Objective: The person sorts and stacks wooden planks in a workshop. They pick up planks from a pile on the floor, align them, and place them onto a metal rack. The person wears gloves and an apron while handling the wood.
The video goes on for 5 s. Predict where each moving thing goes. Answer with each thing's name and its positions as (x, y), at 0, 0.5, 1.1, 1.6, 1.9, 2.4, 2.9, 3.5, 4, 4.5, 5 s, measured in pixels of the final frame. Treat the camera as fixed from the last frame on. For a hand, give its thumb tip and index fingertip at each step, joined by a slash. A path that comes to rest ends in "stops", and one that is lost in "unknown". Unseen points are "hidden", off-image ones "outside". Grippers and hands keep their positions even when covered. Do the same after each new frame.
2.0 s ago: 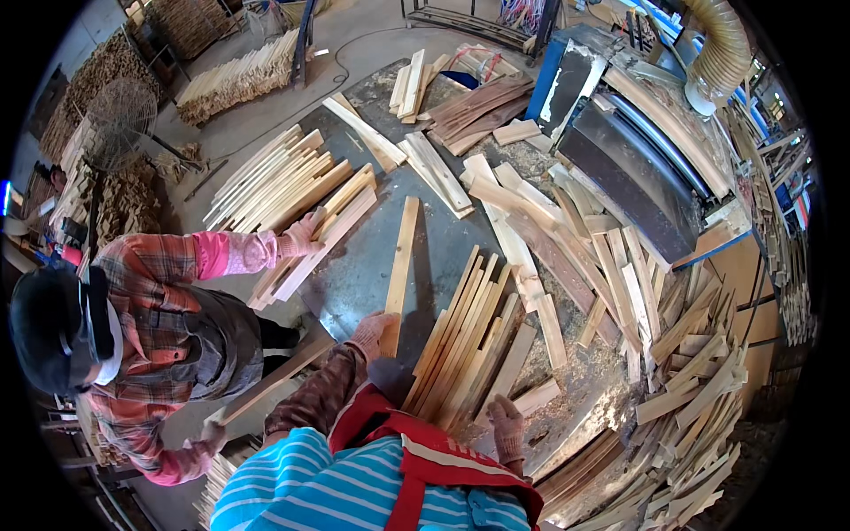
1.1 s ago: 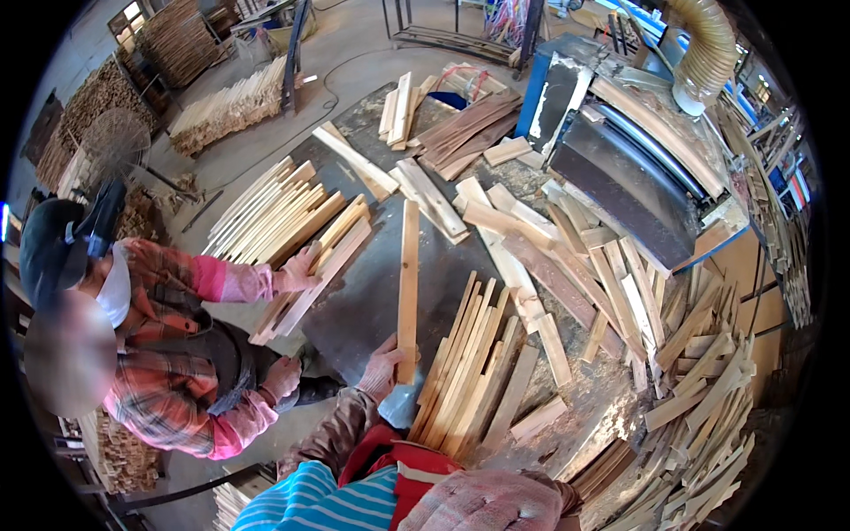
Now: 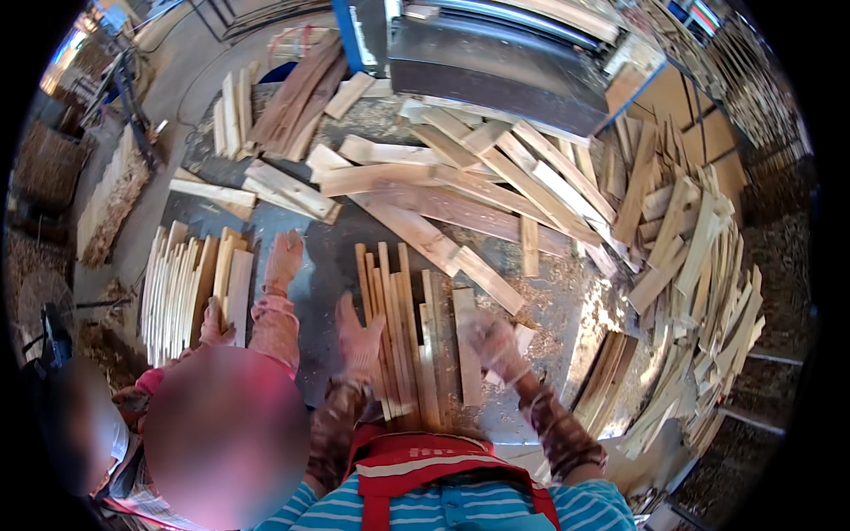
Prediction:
long reddish-brown plank: (478, 219) (466, 218) (472, 276) (443, 274) (319, 224) (283, 99) stops
wide pale plank: (396, 216) (396, 216) (396, 216) (396, 216) (396, 216) (396, 216) (396, 216) (364, 188) (435, 272) (429, 325) (438, 325)
left hand: (380, 318)/(348, 295) (408, 355)/(363, 339) (417, 345)/(404, 320) (432, 403)/(444, 380) (344, 339)/(335, 309) (327, 199)/(306, 171) (401, 354)/(367, 341) (407, 359)/(373, 344) (400, 347)/(367, 327) (371, 219)/(387, 218) (357, 209)/(394, 200)
right hand: (462, 331)/(463, 320) (488, 238)/(493, 206) (483, 267)/(460, 263) (492, 278)/(469, 284) (534, 351)/(528, 358) (523, 369)/(519, 369) (477, 288)/(479, 282) (431, 236)/(438, 205) (494, 305)/(461, 308) (476, 431)/(482, 392) (492, 413)/(487, 397)

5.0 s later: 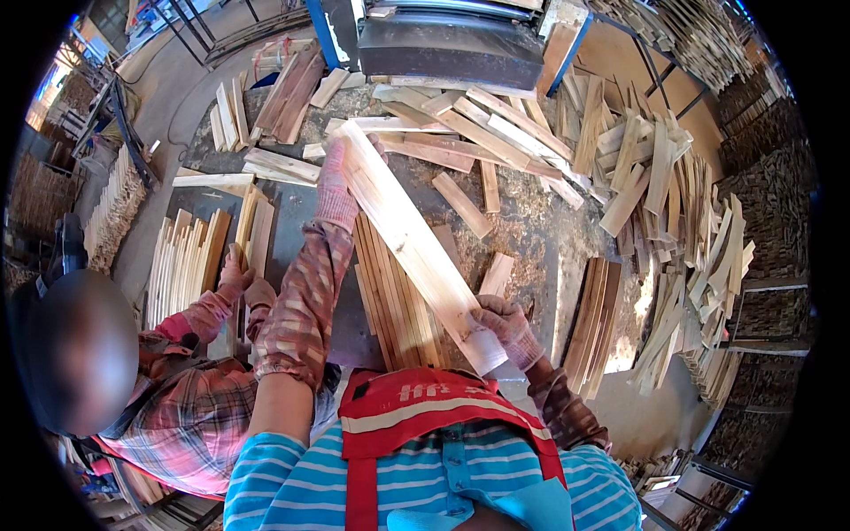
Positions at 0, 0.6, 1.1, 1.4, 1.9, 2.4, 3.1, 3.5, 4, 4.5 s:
wide pale plank: (414, 242) (392, 202) (323, 183) (242, 130) (241, 116) stops
long tan plank: (398, 143) (398, 143) (398, 143) (398, 143) (398, 143) (398, 143) (411, 152) (334, 218) (347, 218) (338, 211)
left hand: (339, 139)/(366, 138) (419, 306)/(425, 295) (348, 244)/(344, 230) (249, 154)/(241, 152) (350, 250)/(325, 243) (385, 291)/(357, 284) (462, 258)/(445, 234) (324, 230)/(354, 223) (357, 232)/(360, 223) (354, 236)/(353, 221)
right hand: (477, 316)/(470, 306) (429, 283)/(431, 272) (464, 288)/(462, 285) (472, 319)/(472, 315) (471, 267)/(472, 261) (452, 162)/(456, 143) (409, 135)/(409, 133) (435, 182)/(451, 157) (455, 183)/(464, 156) (456, 142)/(462, 119)

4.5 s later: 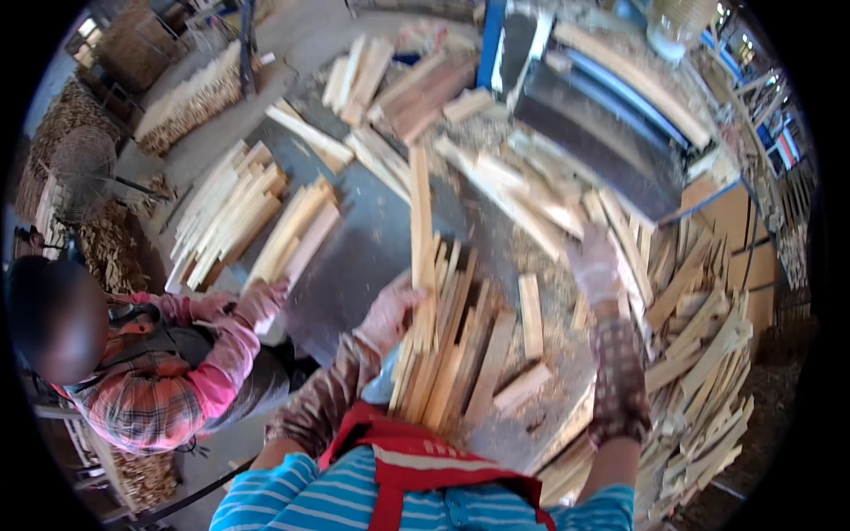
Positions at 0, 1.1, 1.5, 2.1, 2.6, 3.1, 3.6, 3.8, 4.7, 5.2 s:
long tan plank: (421, 246) (430, 311) (422, 301) (422, 301) (422, 301) (422, 301) (422, 301) (422, 301) hidden hidden
orange-tan plank: (511, 199) (436, 236) (336, 248) (357, 254) (351, 244) (338, 160) (366, 72) (375, 78) stops
left hand: (428, 292)/(433, 270) (422, 396)/(431, 373) (314, 301)/(360, 312) (352, 309)/(355, 311) (343, 315)/(349, 310) (336, 223)/(343, 222) (352, 113)/(352, 106) (395, 240)/(398, 226) (417, 352)/(404, 336) (407, 348)/(401, 336)
right hand: (569, 244)/(585, 223) (426, 253)/(441, 245) (436, 326)/(435, 317) (458, 368)/(461, 361) (457, 352)/(457, 347) (462, 352)/(464, 347) (462, 349)/(462, 341) (468, 364)/(475, 354) (493, 386)/(498, 386) (469, 383)/(473, 382)

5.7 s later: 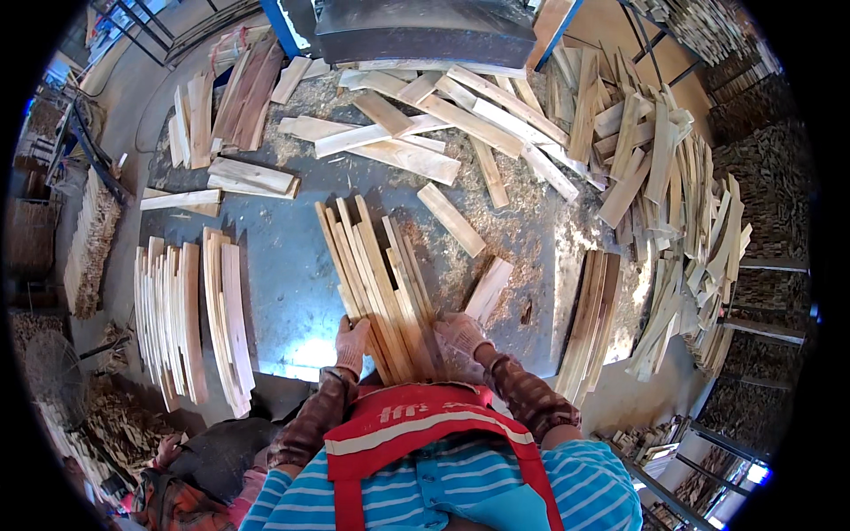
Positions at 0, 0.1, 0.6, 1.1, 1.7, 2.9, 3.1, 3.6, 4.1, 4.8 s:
short wood block: (452, 219) (452, 219) (410, 238) (313, 287) (352, 308) (338, 304) (334, 309) (321, 315) (350, 346) (411, 304)
stack of narrow planks: (380, 292) (380, 293) (379, 288) (379, 288) (379, 288) (374, 298) (374, 299) (376, 301) (376, 301) (368, 309)
broad tan board: (379, 149) (379, 149) (379, 149) (379, 149) (427, 200) (476, 275) stops
left hand: (366, 321)/(359, 314) (360, 319)/(353, 314) (400, 256)/(399, 246) (326, 303)/(323, 295) (362, 322)/(357, 316) (342, 314)/(344, 312) (327, 316)/(333, 315) (314, 314)/(322, 311) (344, 347)/(360, 340) (342, 318)/(341, 318)
right hand: (434, 323)/(441, 324) (438, 301)/(445, 294) (428, 254)/(422, 255) (413, 178)/(427, 139) (475, 250)/(482, 229) (414, 318)/(418, 305) (423, 314)/(421, 308) (425, 324)/(427, 317) (353, 327)/(344, 320) (409, 317)/(419, 307)

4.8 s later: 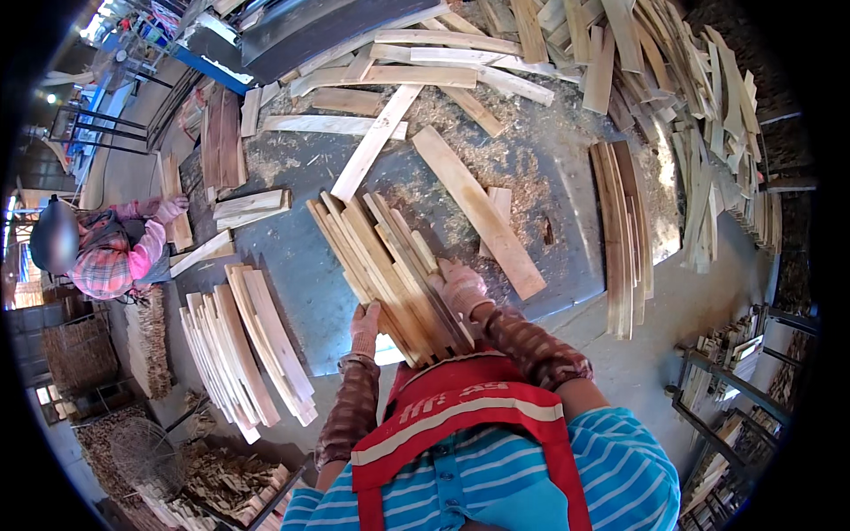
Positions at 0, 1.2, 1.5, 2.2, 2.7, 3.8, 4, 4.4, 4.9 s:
short wood block: (430, 263) (602, 229) (602, 220) (603, 240) (603, 240) (603, 240) (603, 240) (603, 240) hidden
stack of narrow planks: (389, 281) (381, 264) stops
whitish knotty plank: (377, 142) (377, 142) (377, 142) (360, 146) (307, 219) (336, 261) (343, 269) stops
slim tan plank: (471, 110) (471, 110) (471, 110) (452, 131) (479, 186) (583, 207) (583, 207) (580, 218) (587, 220)
left hand: (375, 300)/(376, 301) (356, 299)/(359, 298) (344, 232)/(319, 224) (324, 213)/(314, 192) (326, 298)/(319, 298) (362, 313)/(359, 307) (354, 309)/(351, 306) (334, 298)/(329, 295) (341, 309)/(340, 307)
right hand: (432, 276)/(442, 263) (609, 264)/(621, 243) (611, 236)/(627, 219) (470, 163)/(466, 167) (503, 243)/(522, 208) (548, 222)/(557, 214) (556, 242)/(568, 223) (594, 282)/(603, 270) (597, 283)/(608, 272)

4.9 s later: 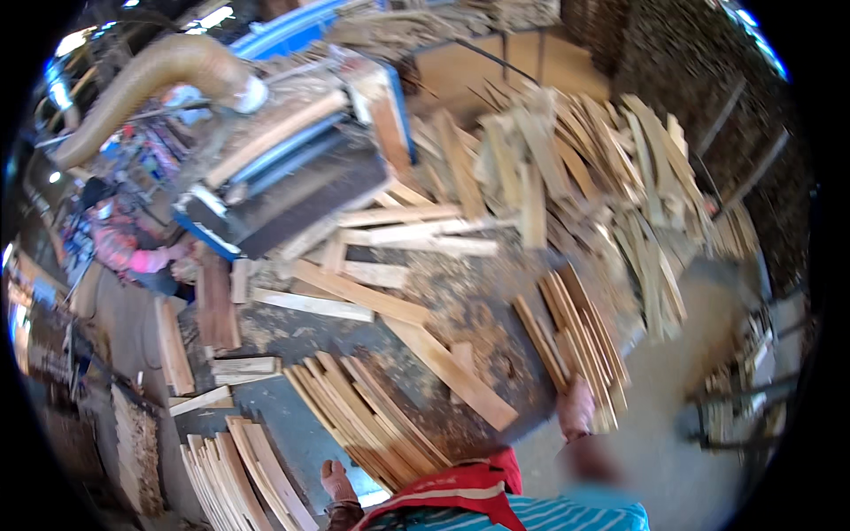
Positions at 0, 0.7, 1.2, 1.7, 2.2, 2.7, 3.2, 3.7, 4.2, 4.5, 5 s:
slim tan plank: (539, 345) (544, 351) (399, 343) (212, 417) (196, 413) (202, 404) stops
flat light-brown plank: (438, 246) (438, 246) (438, 246) (438, 246) (438, 246) (438, 246) (438, 246) (404, 256) (430, 337) (448, 384) (438, 390)
small bunch of pale planks: (432, 230) (432, 230) (432, 230) (432, 230) (432, 230) (432, 230) (432, 230) (424, 240) (449, 314) (483, 379) (485, 391)
left hand: (336, 461)/(335, 460) (335, 461)/(329, 458) (421, 409)/(393, 389) (244, 418)/(244, 418) (232, 396)/(231, 393) (213, 414)/(212, 406) (362, 338)/(356, 329) (405, 258)/(403, 259) (423, 313)/(423, 316) (445, 374)/(449, 373) (437, 394)/(435, 381)
right hand: (566, 391)/(574, 378) (576, 416)/(588, 409) (462, 400)/(462, 392) (388, 453)/(385, 440) (502, 391)/(510, 382) (566, 371)/(596, 343) (534, 317)/(551, 289) (397, 219)/(419, 219) (448, 296)/(439, 313) (491, 368)/(474, 378) (489, 422)/(484, 406)

